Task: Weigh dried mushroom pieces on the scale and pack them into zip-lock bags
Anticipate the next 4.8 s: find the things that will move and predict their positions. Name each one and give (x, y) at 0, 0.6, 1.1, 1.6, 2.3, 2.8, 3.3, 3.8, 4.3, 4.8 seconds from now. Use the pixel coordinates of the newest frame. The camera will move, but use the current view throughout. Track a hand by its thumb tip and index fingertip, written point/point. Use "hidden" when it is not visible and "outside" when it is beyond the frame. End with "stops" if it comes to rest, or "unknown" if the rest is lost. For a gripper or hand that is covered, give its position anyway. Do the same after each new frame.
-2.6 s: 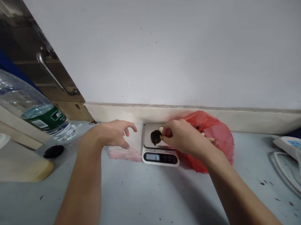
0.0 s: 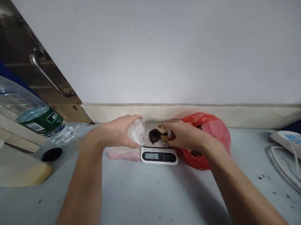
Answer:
clear zip-lock bag: (135, 132) (139, 134) (145, 132) (137, 131) (158, 132) (159, 121) (160, 127) (166, 134) (164, 130) (174, 135)
dark dried mushroom piece: (154, 136) (154, 136) (154, 135) (154, 135) (154, 148) (152, 128) (154, 138) (164, 144) (156, 141) (158, 145)
bunch of pale dried mushroom pieces: (164, 133) (164, 131) (146, 133) (151, 138) (159, 147) (158, 128) (159, 137) (163, 139) (159, 139) hidden
left hand: (137, 145)/(141, 117) (142, 150)/(145, 123) (151, 146)/(153, 124) (138, 144)/(141, 124) (153, 127)/(155, 102) (149, 113)/(150, 100) (156, 111)/(152, 115) (164, 117)/(164, 122) (150, 114)/(148, 119) (173, 119)/(175, 126)
right hand: (173, 137)/(164, 138) (171, 136)/(164, 132) (154, 135)/(146, 123) (160, 138)/(154, 139) (169, 121)/(174, 124) (170, 117)/(189, 120) (168, 119)/(168, 110) (168, 119)/(169, 125) (184, 120)/(182, 124) (183, 135)/(177, 130)

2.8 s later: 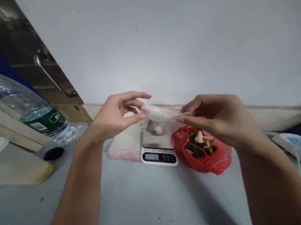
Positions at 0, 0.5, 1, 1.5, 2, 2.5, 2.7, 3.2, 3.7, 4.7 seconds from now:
clear zip-lock bag: (159, 122) (160, 128) (165, 135) (164, 131) (174, 136) (276, 112) (237, 149) (241, 152) (248, 156) (248, 156)
dark dried mushroom piece: (152, 129) (154, 138) (164, 145) (156, 142) (158, 146) (249, 107) hidden hidden hidden hidden
bunch of pale dried mushroom pieces: (158, 129) (159, 138) (163, 140) (159, 140) hidden hidden hidden hidden hidden hidden
bunch of dried mushroom slices: hidden hidden hidden hidden hidden hidden hidden (196, 138) (210, 129) (159, 136)
left hand: (149, 114)/(151, 101) (156, 112)/(153, 116) (165, 119)/(164, 123) (151, 115)/(148, 120) (173, 120)/(175, 127) (200, 135)/(210, 140) (200, 148)/(201, 156) (185, 138)/(186, 145) (164, 129)/(164, 129) (121, 148)/(130, 146)
right hand: (170, 118)/(189, 122) (168, 120)/(169, 111) (168, 120)/(169, 127) (184, 121)/(182, 125) (183, 136)/(177, 131) (272, 113)/(250, 101) (233, 152)/(217, 136) (196, 151)/(185, 132) (202, 133)/(196, 133) (155, 125)/(156, 121)

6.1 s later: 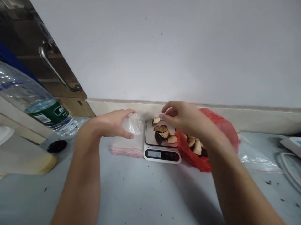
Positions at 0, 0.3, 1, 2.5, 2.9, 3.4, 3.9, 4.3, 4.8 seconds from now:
clear zip-lock bag: (134, 124) (137, 127) (146, 130) (143, 128) (151, 123) (163, 126) (164, 133) (174, 115) (180, 125)
bunch of dried mushroom slices: (163, 133) (162, 130) (160, 124) (140, 131) (146, 132) (161, 135) (154, 139) (159, 126) (168, 135)
left hand: (134, 137)/(133, 112) (137, 140)/(139, 115) (147, 145)/(148, 121) (142, 141)/(145, 126) (153, 137)/(153, 121) (155, 124)/(152, 86) (153, 107)/(145, 106) (153, 106)/(142, 95) (157, 99)/(149, 102)

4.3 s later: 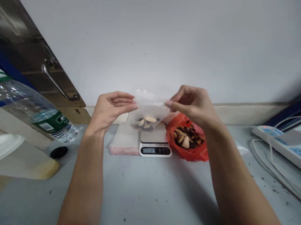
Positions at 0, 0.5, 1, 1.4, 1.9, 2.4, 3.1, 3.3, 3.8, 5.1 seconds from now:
clear zip-lock bag: (150, 111) (152, 117) (155, 123) (156, 127) (154, 124) (167, 124) (222, 137) (227, 135) stops
bunch of dried mushroom slices: (146, 122) (153, 128) (154, 133) (155, 134) (150, 132) (157, 132) (196, 134) (207, 134) (231, 135) (231, 135)
left hand: (142, 108)/(133, 100) (144, 102)/(139, 106) (152, 108)/(152, 114) (153, 111)/(150, 117) (145, 109)/(142, 115) (176, 103)/(175, 108) (194, 137)/(193, 141) (182, 135)/(180, 136) (173, 134)/(173, 135) (141, 137)/(141, 128)
right hand: (160, 104)/(175, 106) (161, 108)/(177, 106) (150, 111)/(156, 115) (151, 114)/(159, 117) (165, 114)/(172, 119) (161, 126)/(161, 128) (219, 151)/(211, 132) (218, 132)/(205, 123) (184, 139)/(176, 131) (161, 133)/(152, 133)

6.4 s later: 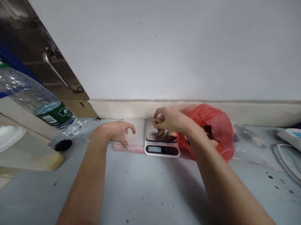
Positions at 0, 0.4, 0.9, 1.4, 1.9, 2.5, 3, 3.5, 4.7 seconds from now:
clear zip-lock bag: hidden hidden (134, 123) (133, 121) (136, 124) (134, 130) (135, 130) stops
pale dried mushroom piece: hidden (171, 135) (171, 135) (172, 135) (166, 151) (171, 179) (181, 117) hidden hidden
left hand: (126, 147)/(132, 135) (123, 128)/(129, 129) (144, 113)/(142, 96) (139, 131)/(136, 106) (141, 134)/(138, 111) (138, 140)/(138, 122) (140, 143)/(140, 122) (141, 143)/(140, 122) (139, 142)/(140, 124)
right hand: (156, 126)/(153, 122) (159, 114)/(155, 114) (145, 116)/(148, 122) (169, 130)/(167, 122) (178, 129)/(175, 125) (171, 179)/(165, 168) (176, 125)/(173, 123) (177, 127)/(168, 125) (161, 117)/(157, 115)

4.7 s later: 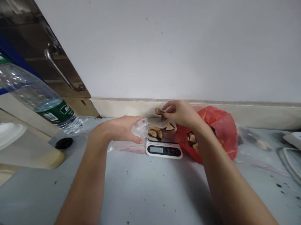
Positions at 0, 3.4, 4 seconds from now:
clear zip-lock bag: (140, 130) (147, 132) (143, 130)
left hand: (142, 143)/(142, 124) (151, 148)/(151, 127) (147, 144)/(147, 122)
right hand: (164, 117)/(160, 115) (211, 130)/(205, 125) (167, 120)/(161, 111)

